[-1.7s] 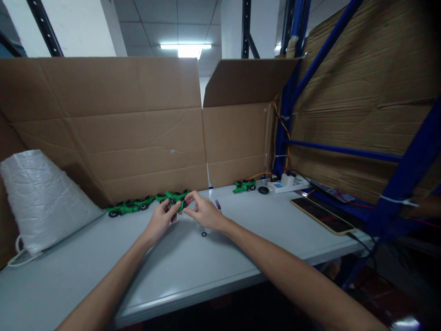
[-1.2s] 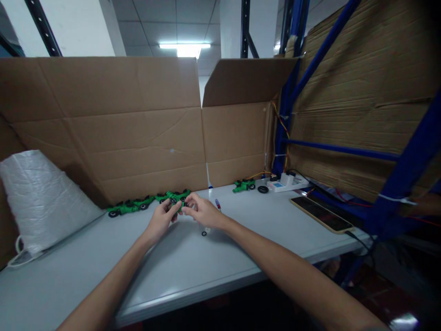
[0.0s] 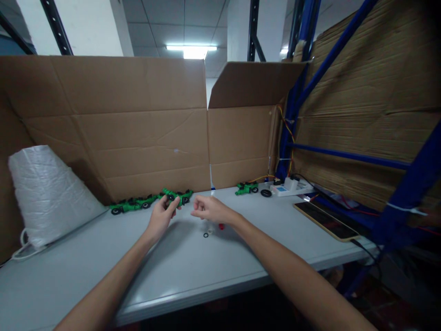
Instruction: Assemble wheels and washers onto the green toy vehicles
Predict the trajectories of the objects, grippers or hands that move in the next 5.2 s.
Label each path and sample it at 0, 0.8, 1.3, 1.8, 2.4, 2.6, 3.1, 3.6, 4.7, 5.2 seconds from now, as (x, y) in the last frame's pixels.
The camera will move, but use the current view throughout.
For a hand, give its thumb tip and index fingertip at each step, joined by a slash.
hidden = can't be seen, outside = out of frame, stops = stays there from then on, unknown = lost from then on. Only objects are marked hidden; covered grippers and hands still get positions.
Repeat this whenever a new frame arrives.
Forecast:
green toy vehicle: (172, 200) (171, 200) (178, 204) (180, 207) (180, 206) (179, 208) (180, 207) (181, 206) (180, 211) (179, 214)
small toy wheel with silver hub: (195, 206) (199, 203) (187, 206) (184, 209) (184, 210) (183, 212) (184, 211) (186, 211) (182, 216) (183, 218)
left hand: (180, 198)/(177, 205) (179, 198)/(177, 207) (182, 201)/(187, 205) (183, 204)/(187, 210) (180, 202)/(182, 214) (182, 203)/(182, 215) (183, 202)/(184, 211) (186, 202)/(185, 214) stops
right hand: (192, 215)/(196, 213) (200, 205)/(199, 208) (189, 205)/(188, 204) (184, 210)/(188, 203) (184, 210)/(185, 208) (185, 214)/(185, 212) (187, 213)/(184, 211) (188, 213)/(186, 212) (185, 218)/(187, 219) (184, 217)/(185, 218)

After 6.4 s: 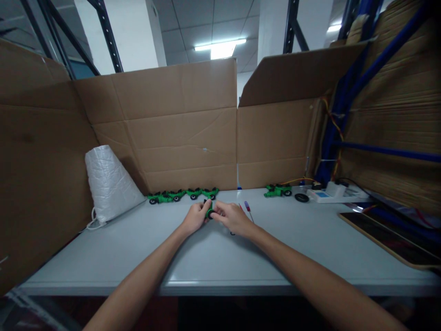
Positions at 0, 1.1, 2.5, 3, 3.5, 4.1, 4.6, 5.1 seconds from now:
green toy vehicle: (209, 210) (208, 207) (211, 208) (210, 207) (209, 207) (198, 199) (206, 198) (210, 206)
small black ring: (232, 234) (232, 234) (232, 234) (232, 234) (232, 234) hidden hidden (225, 199)
small toy wheel with silver hub: (211, 214) (212, 211) (214, 212) (212, 210) (212, 210) (200, 207) (207, 195) (205, 208)
left hand: (211, 200)/(209, 216) (209, 198)/(207, 207) (212, 199)/(212, 208) (210, 198)/(210, 209) (211, 198)/(212, 209) (205, 192)/(203, 198) (211, 201)/(208, 198) (215, 211)/(214, 204)
right hand: (213, 215)/(215, 217) (214, 212)/(216, 214) (217, 211)/(217, 213) (215, 211)/(216, 213) (214, 209)/(215, 212) (231, 237)/(230, 230) (232, 225)/(227, 224) (227, 200)/(225, 202)

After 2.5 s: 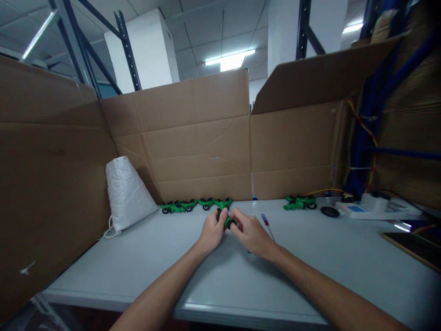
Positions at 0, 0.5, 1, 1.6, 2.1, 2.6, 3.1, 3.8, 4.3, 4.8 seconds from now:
green toy vehicle: (226, 220) (225, 218) (224, 218) (212, 210) (220, 208) (225, 217) (230, 219) stops
small black ring: (251, 250) (251, 250) (251, 250) hidden hidden (241, 210) (242, 212) (240, 210) (239, 212) (239, 215)
small toy wheel with silver hub: (230, 224) (228, 222) (227, 222) (215, 218) (221, 205) (220, 219) stops
left hand: (227, 209)/(227, 219) (225, 209)/(225, 220) (226, 209)/(227, 221) (219, 203)/(217, 208) (226, 211)/(222, 209) (231, 223)/(229, 215) (233, 227)/(233, 218) stops
right hand: (233, 223)/(233, 225) (231, 224)/(232, 225) (230, 221)/(231, 224) (249, 253)/(248, 245) (250, 239)/(245, 238) (243, 211)/(241, 213) (241, 211)/(243, 211) (240, 211)/(239, 206) (239, 212)/(238, 212) (236, 211)/(240, 210)

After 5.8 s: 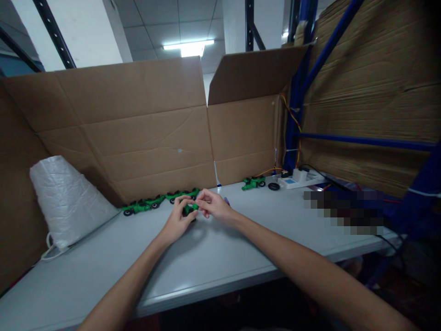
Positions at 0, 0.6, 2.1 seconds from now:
left hand: (196, 210)/(196, 205) (194, 203)/(195, 204) (186, 196)/(188, 198)

